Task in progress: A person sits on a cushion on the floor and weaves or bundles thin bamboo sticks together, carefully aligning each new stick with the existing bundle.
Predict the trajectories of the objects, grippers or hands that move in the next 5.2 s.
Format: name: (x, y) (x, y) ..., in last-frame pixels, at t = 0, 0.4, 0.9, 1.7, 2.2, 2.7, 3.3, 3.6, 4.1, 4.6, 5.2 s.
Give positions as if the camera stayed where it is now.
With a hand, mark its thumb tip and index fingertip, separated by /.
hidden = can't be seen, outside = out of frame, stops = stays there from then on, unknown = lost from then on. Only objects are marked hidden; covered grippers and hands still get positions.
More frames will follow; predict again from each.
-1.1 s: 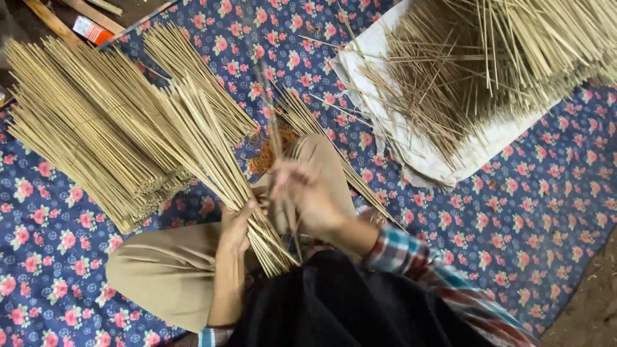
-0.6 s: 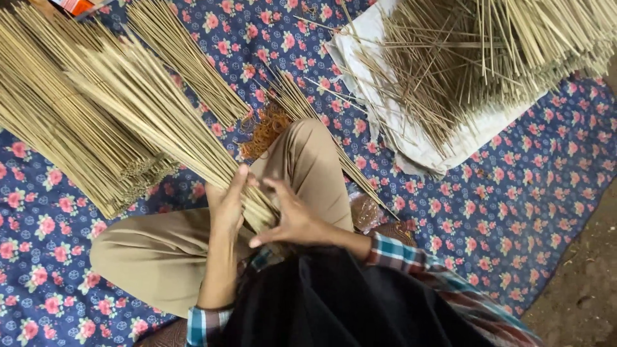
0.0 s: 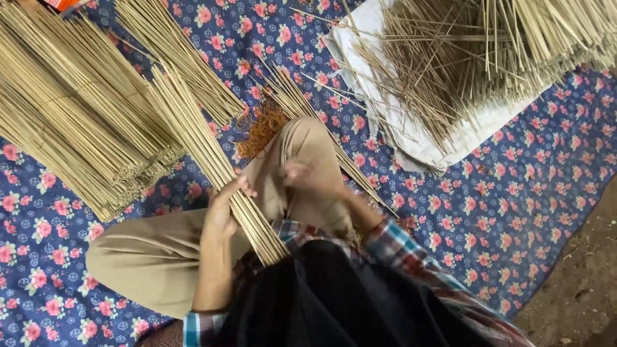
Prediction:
bundle of thin bamboo sticks: (218, 166) (205, 158) (206, 159) (195, 164) (197, 168) (195, 166) (195, 169) (196, 170) (207, 163) (223, 162) (211, 162)
thin bamboo stick: hidden hidden hidden hidden hidden hidden hidden (406, 36) (340, 42) hidden hidden
left hand: (243, 178)/(240, 173) (241, 181)/(236, 175) (237, 177)/(236, 177) (219, 179)/(222, 172) (223, 182)/(222, 178) (223, 179)/(220, 177) (223, 179)/(219, 177) (223, 179)/(219, 177) (232, 177)/(233, 176) (250, 176)/(245, 172) (236, 172)/(230, 168)
right hand: (290, 183)/(289, 175) (378, 137)/(384, 129) (369, 100)/(372, 95) (277, 254)/(273, 242) (381, 115)/(381, 112) (441, 67)/(442, 62) (424, 80)/(418, 77) (396, 91)/(394, 89) (339, 83)/(326, 89) (259, 225)/(256, 197) (388, 92)/(384, 86)

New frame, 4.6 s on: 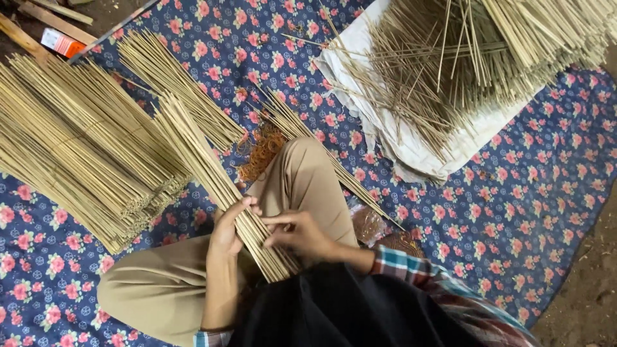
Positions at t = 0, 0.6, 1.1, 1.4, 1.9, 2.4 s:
bundle of thin bamboo sticks: (224, 191) (212, 191) (213, 189) (216, 192) (207, 198) (210, 189)
thin bamboo stick: hidden hidden (437, 49) (428, 44) (262, 105) hidden
left hand: (250, 201)/(245, 198) (237, 198)/(231, 195) (237, 198)/(233, 194) (237, 198)/(234, 196) (230, 204)/(230, 203) (233, 199)/(231, 194)
right hand: (261, 250)/(257, 222) (380, 107)/(376, 102) (397, 71)/(393, 70) (411, 58)/(410, 56) (284, 177)/(281, 168) (347, 115)/(346, 118)

